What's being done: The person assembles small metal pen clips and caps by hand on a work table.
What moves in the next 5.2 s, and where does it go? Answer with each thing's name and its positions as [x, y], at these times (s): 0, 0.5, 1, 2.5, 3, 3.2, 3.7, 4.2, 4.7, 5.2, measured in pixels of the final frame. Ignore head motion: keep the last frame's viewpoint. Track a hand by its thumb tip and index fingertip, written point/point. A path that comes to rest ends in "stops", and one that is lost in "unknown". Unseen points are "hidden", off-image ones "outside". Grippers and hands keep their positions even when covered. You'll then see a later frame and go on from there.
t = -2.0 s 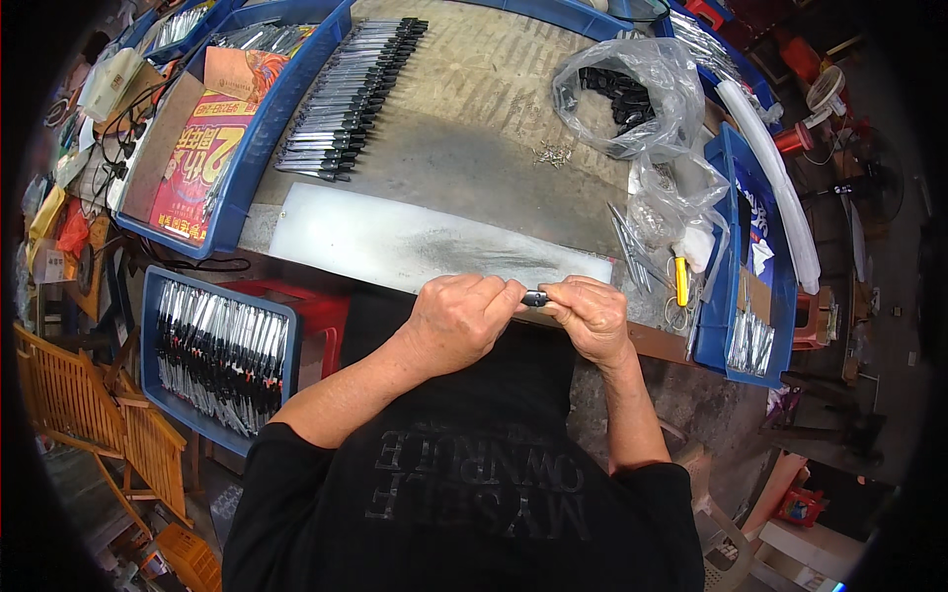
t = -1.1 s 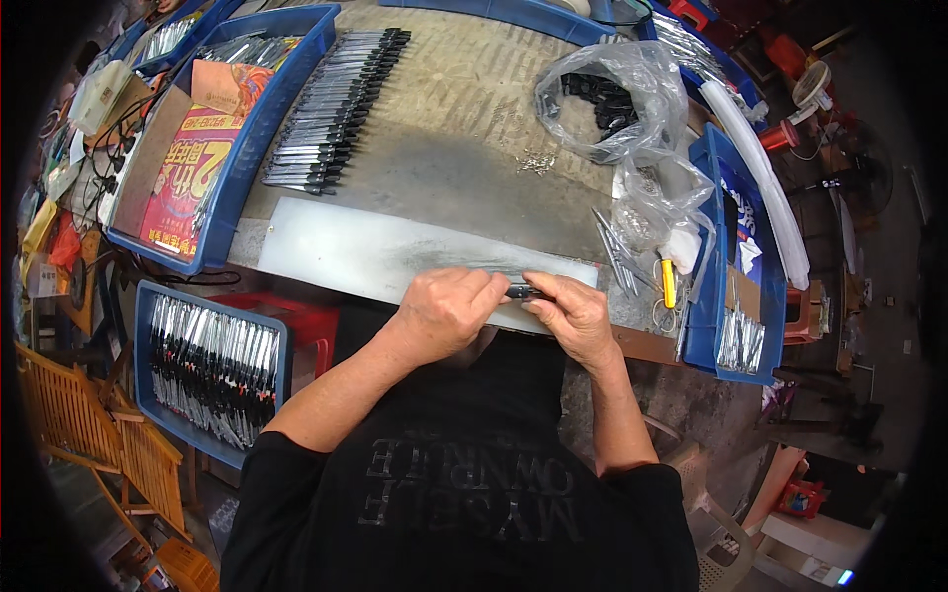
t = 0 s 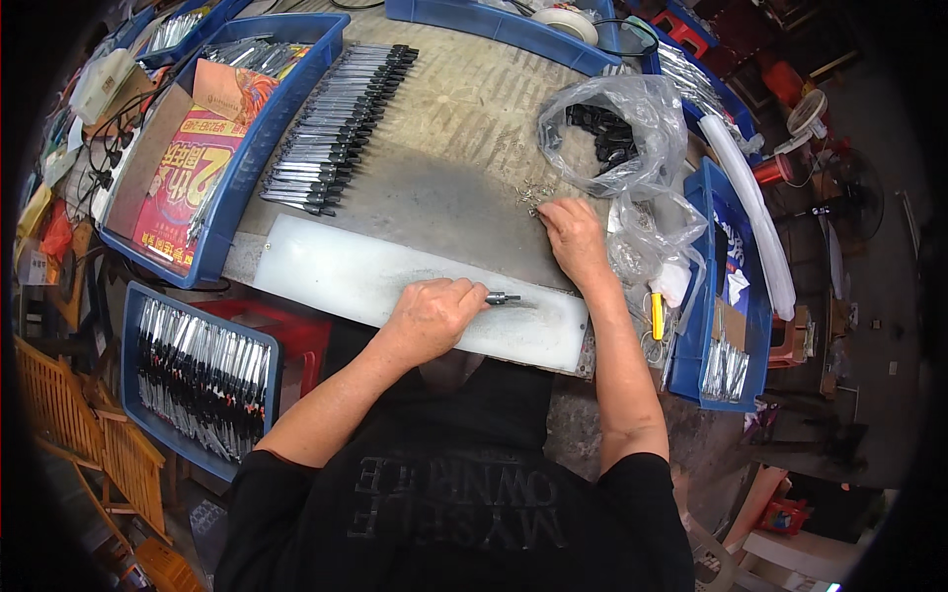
right hand: [550, 218]/[544, 208] [567, 221]/[568, 215] [566, 211]/[568, 214] [512, 294]/[512, 289] [510, 299]/[510, 288] [505, 294]/[506, 288] [510, 288]/[511, 283] [564, 214]/[567, 216] [555, 230]/[553, 236] [512, 290]/[514, 287]

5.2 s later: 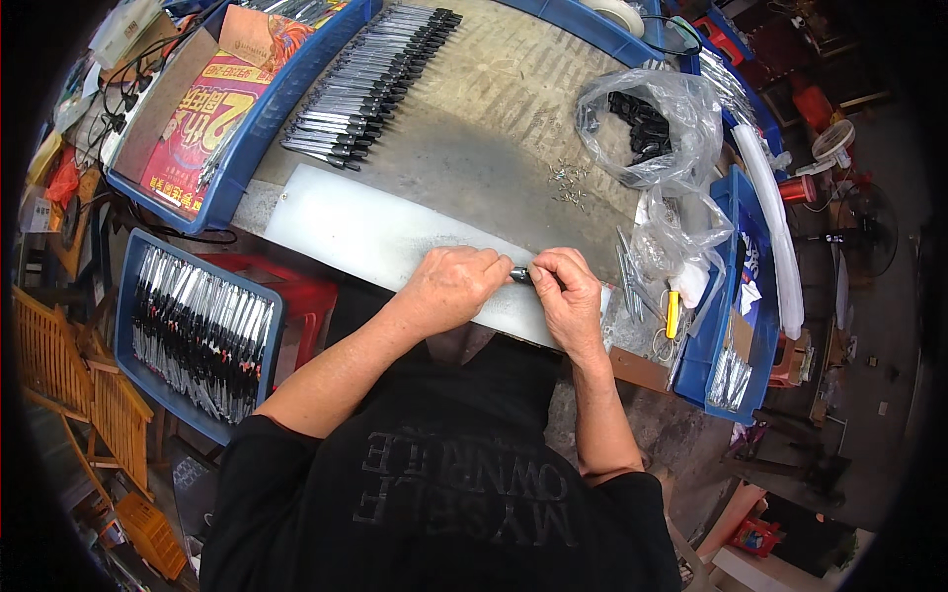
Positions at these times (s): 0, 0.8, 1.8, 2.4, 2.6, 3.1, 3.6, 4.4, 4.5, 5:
metal compass with black cap: [514, 274] [515, 274] [513, 276] [521, 286] [526, 292] [492, 258] [356, 123] [361, 123] [360, 121] hidden
left hand: [507, 280]/[499, 270] [505, 280]/[502, 268] [508, 279]/[502, 270] [507, 288]/[502, 281] [512, 296]/[509, 289] [477, 263]/[476, 248] [340, 132]/[349, 116] [345, 132]/[355, 116] [342, 133]/[350, 118] [236, 126]/[230, 121]
right hand: [535, 268]/[537, 265] [537, 283]/[539, 278] [525, 273]/[524, 269] [531, 275]/[528, 284] [537, 283]/[534, 293] [539, 278]/[539, 262] [534, 281]/[535, 270] stops

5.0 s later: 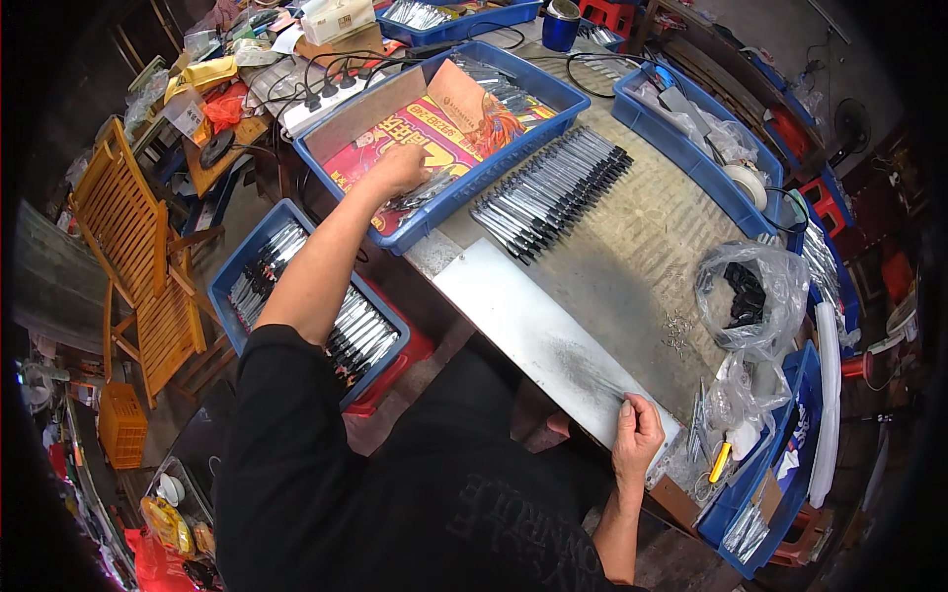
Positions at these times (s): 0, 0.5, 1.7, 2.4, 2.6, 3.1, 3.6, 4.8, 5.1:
slim metal compass leg: hidden [410, 175] [601, 385] [582, 363] [585, 368] [578, 373] [580, 386] [615, 406] [614, 406]
slim metal compass leg: hidden hidden hidden [721, 501] [719, 499] hidden hidden [616, 411] [616, 411]
left hand: [427, 171]/[422, 162] [415, 175]/[407, 171] [606, 397]/[606, 391] [588, 363]/[587, 361] [591, 366]/[592, 363] [585, 372]/[584, 368] [587, 387]/[588, 384] [623, 407]/[621, 414] [621, 410]/[619, 412]
right hand: [628, 403]/[629, 396] [629, 402]/[631, 396] [581, 419]/[587, 422] [750, 479]/[748, 474] [750, 482]/[747, 477] [700, 450]/[706, 442] [700, 417]/[703, 423] [604, 427]/[599, 428] [606, 428]/[596, 427]

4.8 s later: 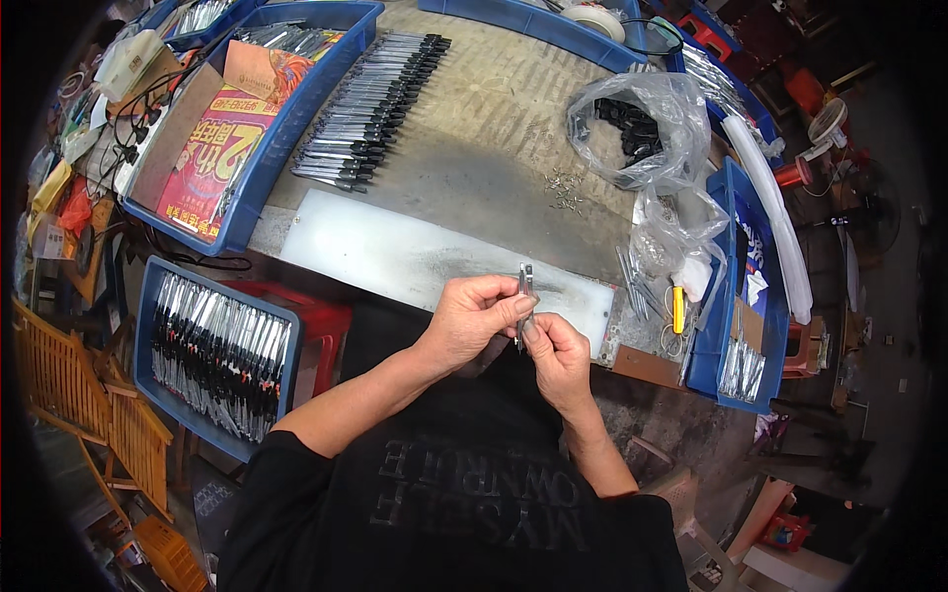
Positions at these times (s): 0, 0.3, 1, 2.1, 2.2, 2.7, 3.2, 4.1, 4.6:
slim metal compass leg: [521, 300] [520, 301] [520, 304] [524, 314] [524, 333] [530, 299] [536, 284] [517, 259] [518, 259]
slim metal compass leg: [530, 303] [529, 304] [528, 306] [531, 314] [528, 334] [533, 304] [537, 290] [516, 264] [518, 264]
left hand: [530, 299]/[533, 306] [529, 302]/[531, 305] [533, 306]/[528, 311] [529, 325]/[515, 328] [527, 346]/[516, 342] [537, 312]/[533, 299] [530, 291]/[524, 288] [511, 267]/[502, 259] [512, 265]/[500, 261]
right hand: [524, 326]/[521, 328] [526, 326]/[516, 329] [522, 325]/[514, 329] [549, 306]/[547, 307] [537, 312]/[539, 313] [542, 288]/[543, 301] [550, 272]/[544, 292] [644, 160]/[634, 152] [622, 158]/[620, 150]

